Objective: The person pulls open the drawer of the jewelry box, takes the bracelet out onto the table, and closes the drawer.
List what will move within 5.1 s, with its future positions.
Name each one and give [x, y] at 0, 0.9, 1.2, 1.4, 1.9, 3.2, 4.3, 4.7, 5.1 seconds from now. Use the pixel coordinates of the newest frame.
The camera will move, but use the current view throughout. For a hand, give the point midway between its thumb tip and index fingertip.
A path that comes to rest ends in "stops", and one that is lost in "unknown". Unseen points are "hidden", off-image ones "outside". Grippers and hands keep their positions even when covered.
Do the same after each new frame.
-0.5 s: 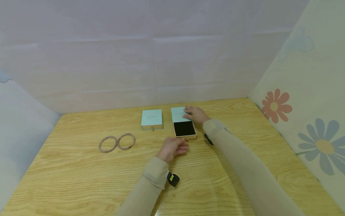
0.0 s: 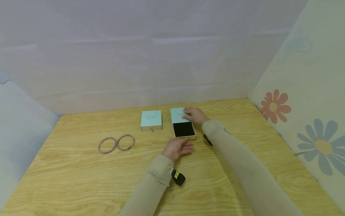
left hand: [192, 140] [192, 137] [191, 136] [191, 135] [191, 135] [190, 132] [189, 129] stops

